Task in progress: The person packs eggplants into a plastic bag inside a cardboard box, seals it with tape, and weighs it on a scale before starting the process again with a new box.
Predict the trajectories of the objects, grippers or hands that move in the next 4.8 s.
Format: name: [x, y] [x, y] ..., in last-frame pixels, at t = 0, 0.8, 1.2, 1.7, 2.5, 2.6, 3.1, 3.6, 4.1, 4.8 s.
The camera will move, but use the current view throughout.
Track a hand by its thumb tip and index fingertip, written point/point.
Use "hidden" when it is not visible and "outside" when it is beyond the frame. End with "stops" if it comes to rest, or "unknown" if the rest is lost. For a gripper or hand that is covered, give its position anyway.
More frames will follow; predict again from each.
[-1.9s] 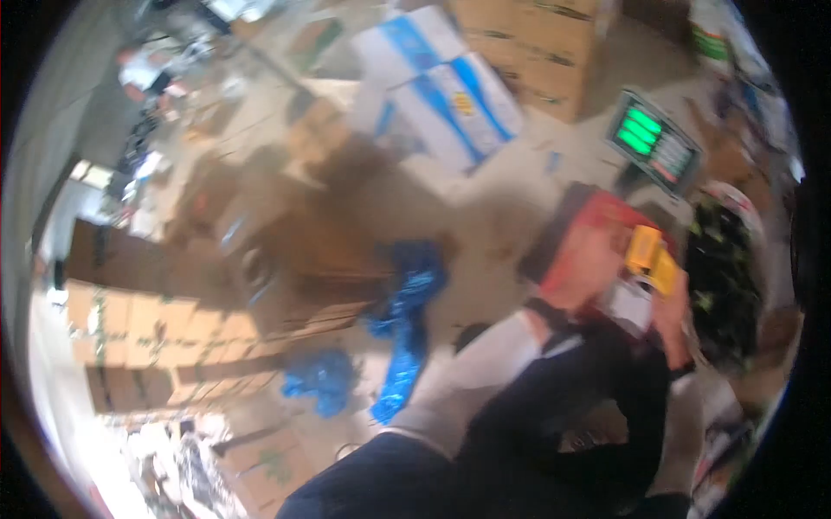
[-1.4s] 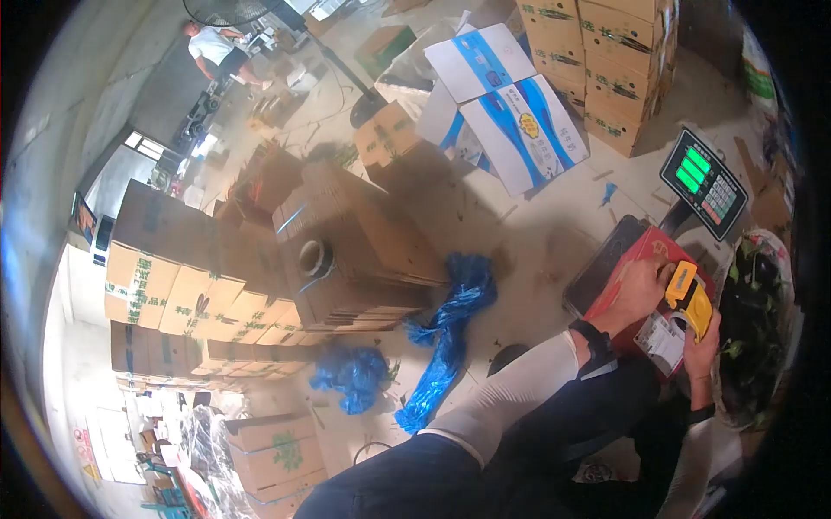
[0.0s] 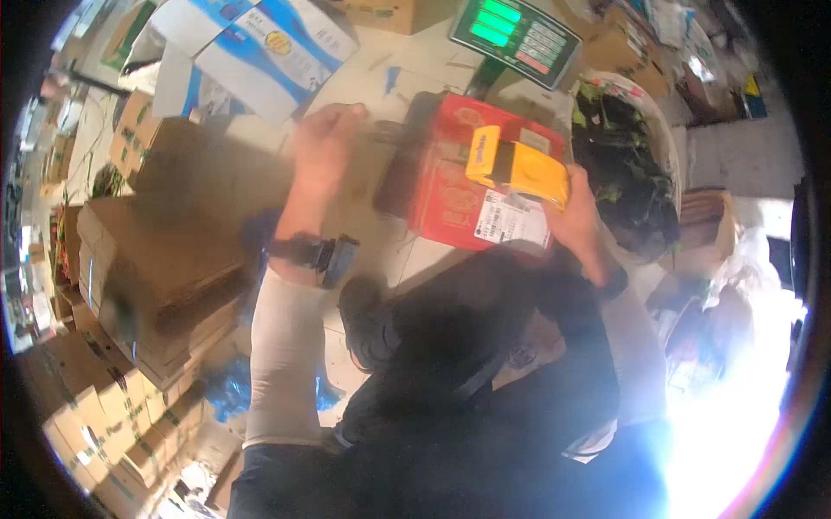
yellow tape dispenser: [519, 171] [511, 167] [516, 167] [523, 163] [530, 155] [530, 161] [542, 172] [545, 172] [538, 182] [527, 178]
left hand: [362, 106]/[368, 117] [357, 139]/[363, 149] [394, 154]/[402, 161] [373, 141]/[380, 150] [299, 129]/[308, 132] [303, 133]/[311, 136] [333, 146]/[340, 148] [397, 176]/[399, 175] [410, 180]/[410, 180] [409, 179]/[404, 173]

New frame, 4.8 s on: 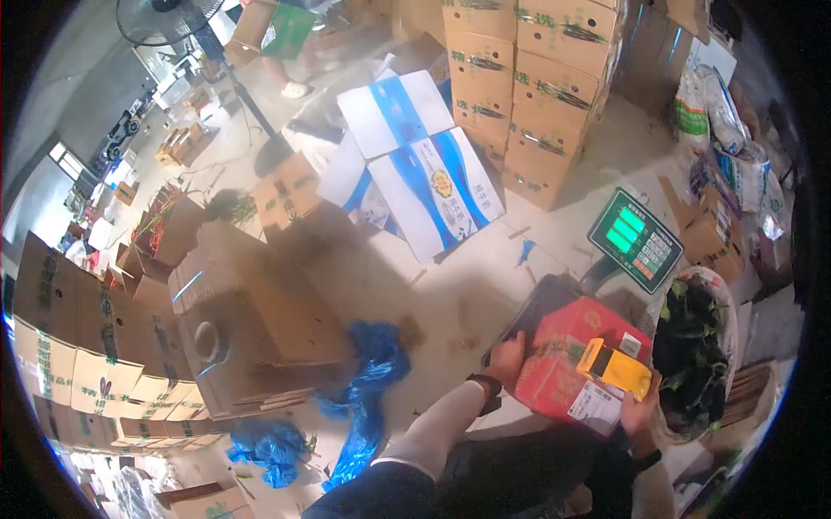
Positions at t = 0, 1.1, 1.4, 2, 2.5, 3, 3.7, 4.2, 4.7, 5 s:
yellow tape dispenser: [615, 370] [625, 372] [634, 371] [642, 369] [643, 367] [648, 370] [635, 368] [631, 375] [620, 372] [610, 362]
left hand: [521, 348]/[517, 342] [549, 335]/[568, 338] [548, 336]/[541, 331] [568, 343]/[566, 321] [556, 340]/[548, 329] [589, 409]/[594, 362] [549, 365]/[551, 342] [542, 337]/[548, 337] [543, 334]/[559, 344] [555, 306]/[571, 312]

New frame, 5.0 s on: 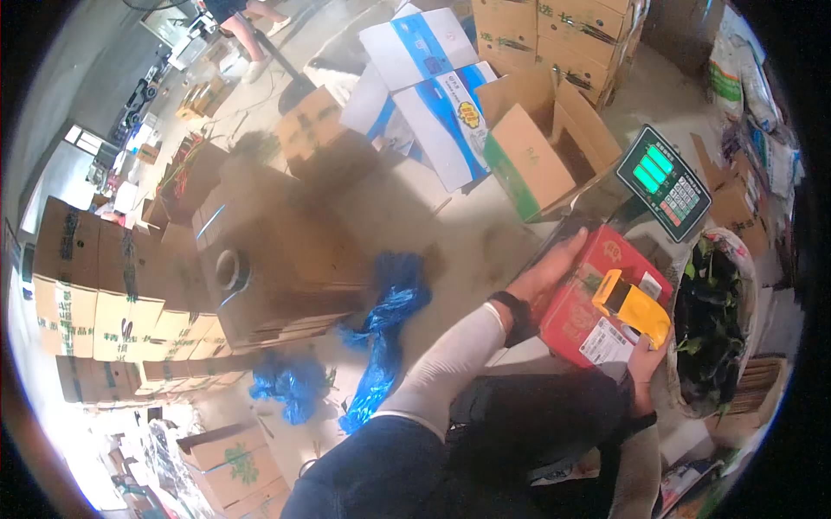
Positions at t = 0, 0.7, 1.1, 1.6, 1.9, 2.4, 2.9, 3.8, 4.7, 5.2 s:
red cardboard box: [597, 301] [608, 304] [609, 305] [614, 306] [618, 309] [617, 312] [623, 309] [632, 312] [642, 325] [630, 325]
yellow tape dispenser: [632, 309] [625, 310] [636, 305] [695, 356] [689, 358] [679, 358] [650, 351] [634, 344] [633, 343] [647, 363]
left hand: [579, 234]/[595, 245] [579, 318]/[625, 264] [576, 309]/[618, 265] [577, 309]/[619, 270] [591, 313]/[632, 273] [617, 331]/[651, 298] [621, 332]/[656, 294] [659, 355]/[672, 330] [656, 332]/[677, 317] [642, 323]/[660, 294]
right hand: [645, 335]/[665, 316] [642, 332]/[659, 313] [660, 330]/[679, 303] [698, 375]/[721, 347] [699, 378]/[720, 353] [698, 379]/[711, 355] [660, 365]/[668, 354] [625, 357]/[643, 328] [612, 333]/[614, 328] [642, 367]/[642, 353]

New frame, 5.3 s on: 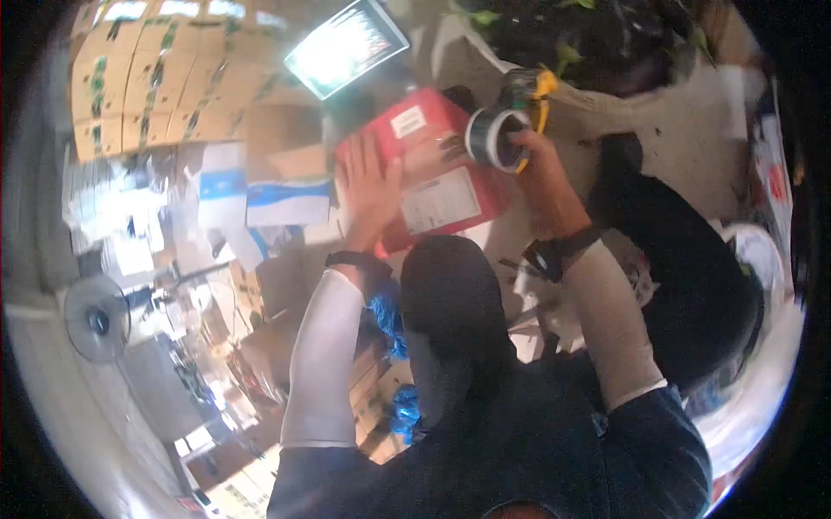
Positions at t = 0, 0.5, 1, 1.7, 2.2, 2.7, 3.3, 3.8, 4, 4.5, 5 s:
red cardboard box: [418, 171] [438, 174] [390, 193] [404, 194] [413, 183] [424, 175] [420, 176] [412, 172] [410, 165] [416, 171] [410, 171]
yellow tape dispenser: [513, 123] [469, 134] [426, 147] [490, 121] [525, 163] [512, 148] [526, 196] [504, 166] [473, 107] [508, 240] [475, 117]
left hand: [396, 159]/[370, 132] [382, 196]/[402, 186] [364, 204]/[379, 190] [352, 204]/[323, 195] [359, 168]/[347, 152] [348, 146]/[347, 141] [347, 146]/[343, 144] [340, 165]/[336, 174] [350, 171]/[355, 177] [355, 172]/[376, 176] [334, 169]/[326, 161]
right hand: [506, 140]/[493, 129] [502, 156]/[491, 156] [420, 161]/[415, 153] [487, 141]/[473, 134] [524, 186]/[521, 177] [523, 163]/[516, 137] [547, 202]/[517, 178] [507, 186]/[511, 153] [486, 114]/[478, 100] [526, 260]/[508, 220] [487, 127]/[484, 115]

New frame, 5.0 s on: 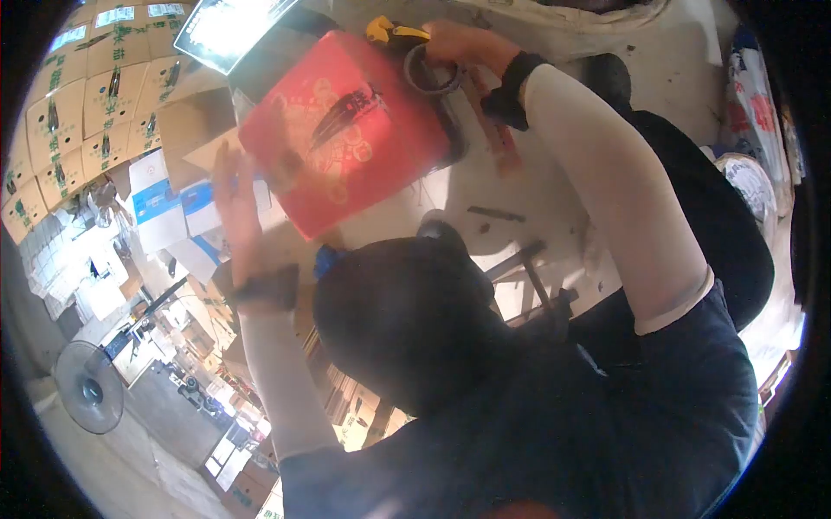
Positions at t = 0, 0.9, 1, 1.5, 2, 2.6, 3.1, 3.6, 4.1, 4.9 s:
red cardboard box: [344, 134] [345, 131] [337, 145] [358, 134] [360, 134] [342, 122] [345, 113] [340, 128] [396, 125] [335, 135]
yellow tape dispenser: [413, 52] [458, 179] [451, 143] [402, 53] [475, 176] [465, 108] [535, 133] [315, 36] [571, 26] [470, 27]
left hand: [248, 157]/[240, 148] [265, 137]/[252, 133] [265, 152]/[261, 156] [294, 172]/[317, 175] [305, 171]/[337, 173] [342, 179]/[360, 158] [277, 195]/[309, 172] [291, 163]/[302, 142] [298, 173]/[309, 146] [250, 215]/[250, 182]
right hand: [431, 62]/[424, 49] [473, 195]/[468, 150] [466, 161]/[460, 122] [416, 57]/[402, 54] [498, 196]/[482, 158] [475, 121]/[445, 115] [539, 140]/[504, 119] [329, 61]/[331, 46] [533, 71]/[524, 60] [448, 42]/[420, 41]

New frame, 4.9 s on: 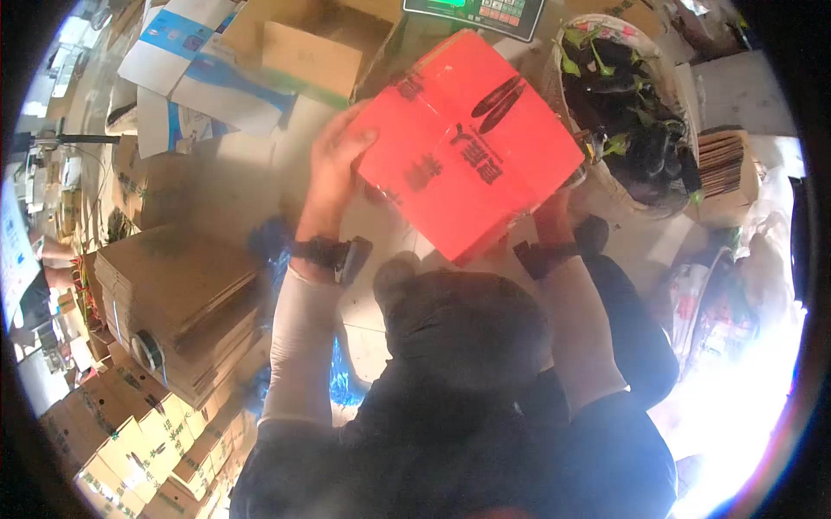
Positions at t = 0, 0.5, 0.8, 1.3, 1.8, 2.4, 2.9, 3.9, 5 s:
red cardboard box: [467, 143] [472, 148] [467, 149] [462, 155] [457, 150] [492, 167] [471, 147] [443, 148] [470, 144]
yellow tape dispenser: [582, 158] [565, 192] [582, 177] [592, 166] [578, 143] [601, 155] [588, 163] [560, 179] [551, 140]
left hand: [375, 131]/[376, 105] [414, 102]/[380, 81] [438, 151]/[388, 102] [436, 194]/[403, 159] [395, 197]/[408, 200] [393, 131]/[425, 130] [369, 57]/[363, 64] [369, 123]/[366, 109] [460, 83]/[443, 45]
right hand: [563, 155]/[543, 137] [556, 170]/[537, 159] [584, 176]/[561, 167] [575, 198]/[571, 177] [589, 166]/[576, 147] [592, 212]/[595, 196] [524, 207]/[521, 193] [554, 192]/[544, 184] [560, 161]/[552, 138]

